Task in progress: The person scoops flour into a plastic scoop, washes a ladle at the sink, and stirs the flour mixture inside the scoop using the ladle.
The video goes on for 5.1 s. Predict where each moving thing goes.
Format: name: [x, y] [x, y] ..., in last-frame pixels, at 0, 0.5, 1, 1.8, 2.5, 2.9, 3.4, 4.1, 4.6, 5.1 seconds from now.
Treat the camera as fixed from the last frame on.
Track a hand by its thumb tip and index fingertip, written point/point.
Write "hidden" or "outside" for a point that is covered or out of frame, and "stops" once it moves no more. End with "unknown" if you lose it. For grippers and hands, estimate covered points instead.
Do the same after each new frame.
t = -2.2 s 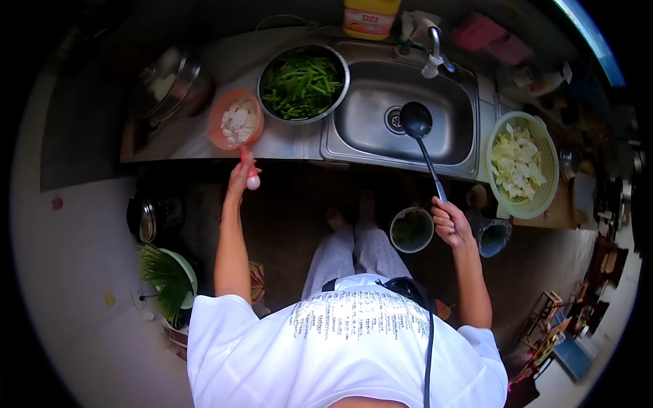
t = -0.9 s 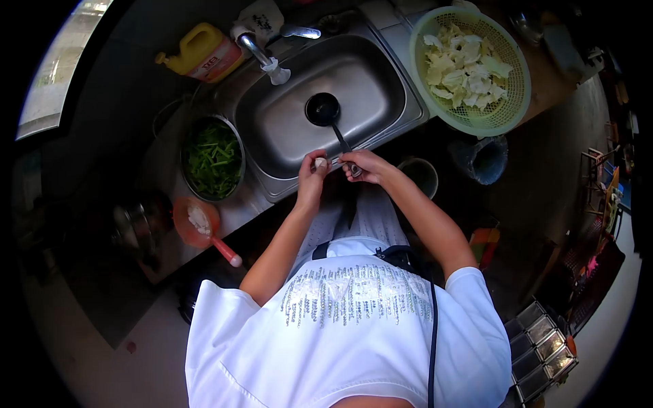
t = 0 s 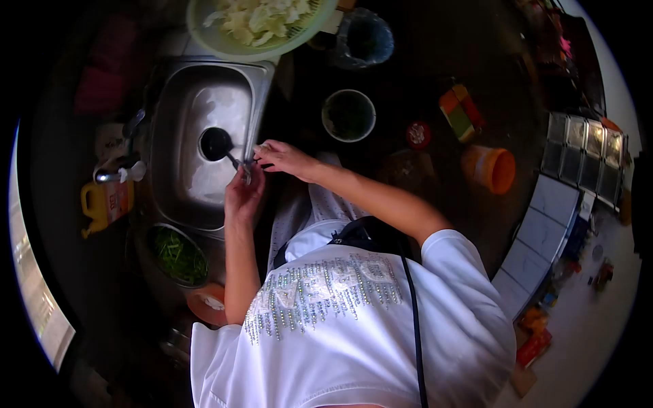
long-handled metal ladle: [230, 157] [232, 161] [209, 180] [179, 189] [203, 180] [202, 172] [201, 177] [200, 181] [176, 182] [180, 186]
small white garlic bulb: [359, 180] [416, 184] hidden hidden hidden hidden hidden hidden hidden hidden
small gray scrubbing cloth: hidden hidden hidden hidden hidden hidden hidden [206, 173] [192, 171] [177, 170]
left hand: [238, 168]/[247, 162] [230, 176]/[235, 170] [219, 197]/[226, 192] [205, 213]/[213, 208] [215, 198]/[227, 193] [220, 194]/[230, 189] [221, 198]/[230, 192] [210, 192]/[222, 191] [197, 207]/[191, 209] [197, 210]/[193, 210]
right hand: [256, 147]/[254, 153] [430, 186]/[426, 192] [203, 132]/[199, 133] [114, 142]/[109, 137] [181, 133]/[179, 139] [200, 144]/[194, 144] [205, 162]/[199, 160] [204, 172]/[205, 172] [180, 133]/[177, 131] [190, 166]/[185, 172]

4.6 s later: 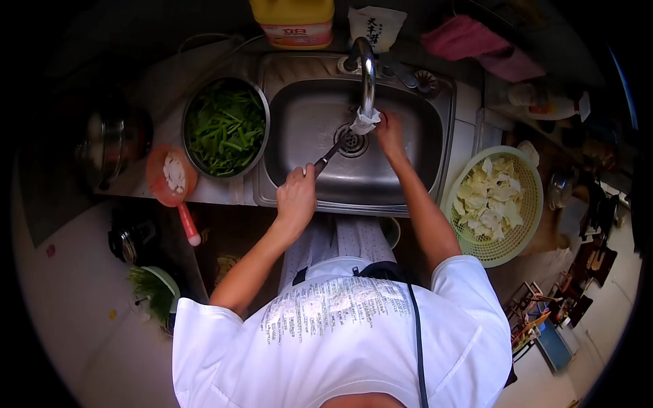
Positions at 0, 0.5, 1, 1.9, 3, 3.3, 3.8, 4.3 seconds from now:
long-handled metal ladle: [335, 149] [329, 152] [332, 153] [326, 168] [323, 172] [316, 169] [318, 167] [309, 166]
small gray scrubbing cloth: [335, 144] [341, 134] [342, 128] [345, 120] hidden hidden hidden hidden
left hand: [310, 181]/[307, 174] [304, 178]/[304, 173] [307, 186]/[305, 177] [301, 211]/[295, 201] [279, 226]/[276, 218] [298, 221]/[292, 214] [298, 228]/[290, 221] [295, 225]/[290, 219]
right hand: [374, 119]/[375, 112] [347, 152]/[340, 147] [364, 140]/[356, 133] [345, 118]/[346, 109] [338, 115]/[337, 115] [330, 128]/[327, 120] [338, 119]/[337, 113] [344, 119]/[342, 115]

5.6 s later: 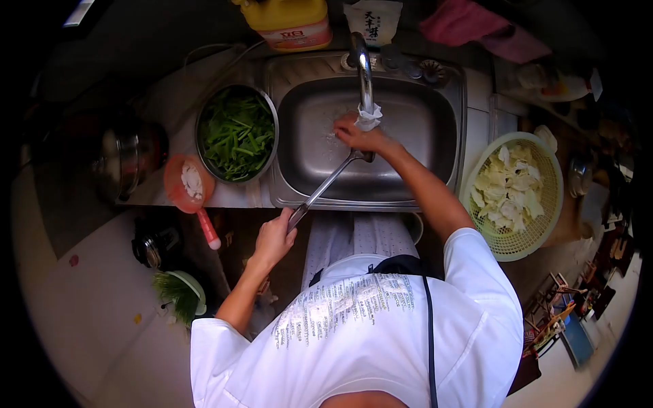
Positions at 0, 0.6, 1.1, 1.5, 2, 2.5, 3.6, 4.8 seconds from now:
long-handled metal ladle: [335, 174] [325, 167] [324, 165] [327, 170] [339, 163] [349, 167] [353, 169] [345, 159]
left hand: [292, 229]/[290, 216] [297, 223]/[293, 213] [300, 221]/[297, 211] [294, 229]/[291, 216] [328, 216]/[320, 209] [327, 197]/[331, 214] [337, 200]/[339, 220] [338, 179]/[337, 199]
right hand: [339, 133]/[339, 129] [360, 134]/[354, 129] [353, 126]/[348, 120] [334, 120]/[335, 114] [359, 124]/[361, 120] [360, 130]/[356, 123] [364, 119]/[364, 110] [352, 134]/[348, 131]

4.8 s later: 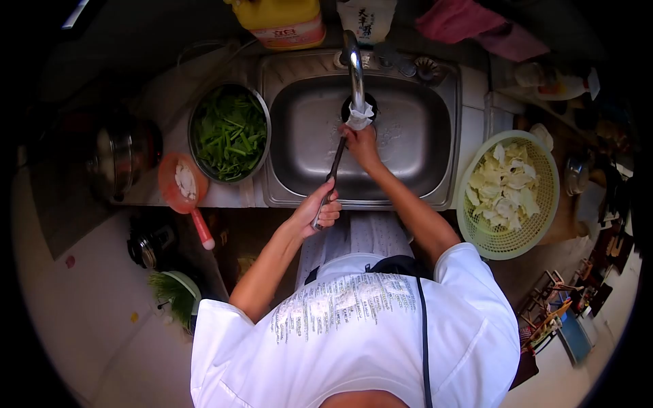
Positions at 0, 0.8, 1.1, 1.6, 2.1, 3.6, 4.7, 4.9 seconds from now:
long-handled metal ladle: [338, 158] [348, 173] [337, 164] [354, 149] [380, 161] [410, 164] [335, 112] [329, 113]
left hand: [331, 178]/[330, 198] [330, 202]/[331, 220] [331, 196]/[333, 216] [367, 209]/[356, 207] [372, 117]/[368, 110] [356, 117]/[351, 122] [347, 121]/[350, 119] [349, 123]/[353, 120]
right hand: [346, 133]/[341, 129] [352, 134]/[349, 126] [359, 122]/[356, 113] [351, 145]/[347, 142] [381, 169]/[374, 159] [415, 170]/[401, 153] [360, 127]/[354, 125] [353, 128]/[346, 121]

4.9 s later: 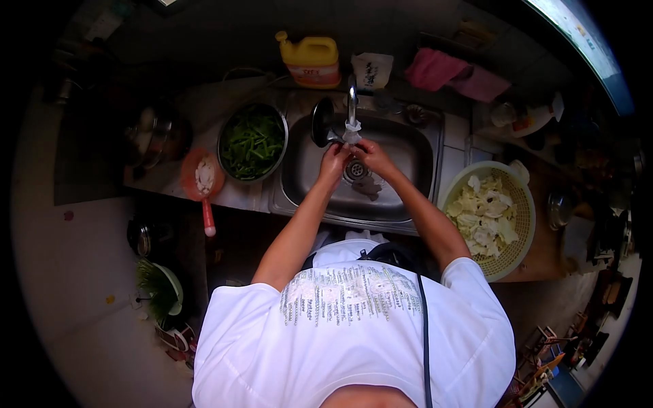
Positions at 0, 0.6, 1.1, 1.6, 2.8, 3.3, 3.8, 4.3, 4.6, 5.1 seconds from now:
long-handled metal ladle: [333, 135] [308, 154] [338, 145] [324, 168] [337, 169] [321, 169] [225, 203] stops
orange plastic scoop with flour: [203, 175] [203, 175] [203, 175] [203, 175] [180, 203] [198, 199] [205, 199] [206, 197] [210, 196] [211, 194]
left hand: [347, 143]/[350, 143] [306, 150]/[315, 146] [309, 211]/[318, 184] [183, 227]/[189, 236] [192, 264]/[193, 255] [207, 269]/[207, 258] [212, 270]/[213, 259] [216, 268]/[215, 256] [218, 263]/[218, 252] [219, 258]/[219, 248]
right hand: [349, 148]/[345, 143] [382, 164]/[380, 140] [347, 200]/[346, 197] [319, 252]/[323, 248] [353, 241]/[364, 247] [333, 265]/[336, 269] [262, 267]/[278, 270] [256, 280]/[273, 286] [257, 276]/[268, 290] [256, 266]/[267, 281]

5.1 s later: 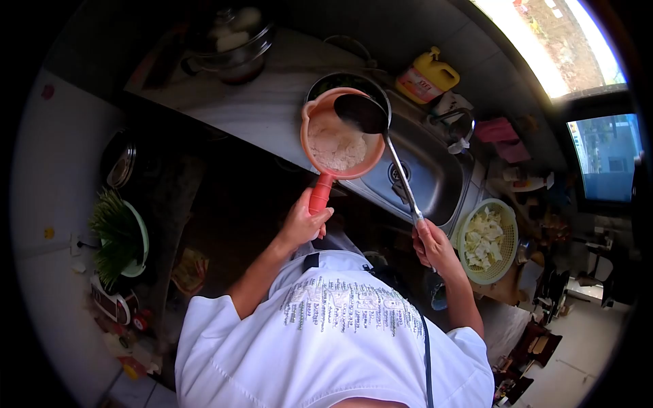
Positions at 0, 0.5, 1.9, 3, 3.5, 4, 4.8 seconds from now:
long-handled metal ladle: [392, 153] [384, 160] [381, 173] [376, 169] [374, 156] [378, 161] [371, 169]
orange plastic scoop with flour: [343, 135] [351, 138] [337, 137] [336, 132] [334, 137] [333, 139] [328, 140]
right hand: [420, 220]/[418, 238] [422, 223]/[433, 228] [411, 208]/[403, 233] [410, 203]/[403, 226] [396, 211]/[407, 218] [402, 214]/[408, 227] [388, 221]/[392, 239]

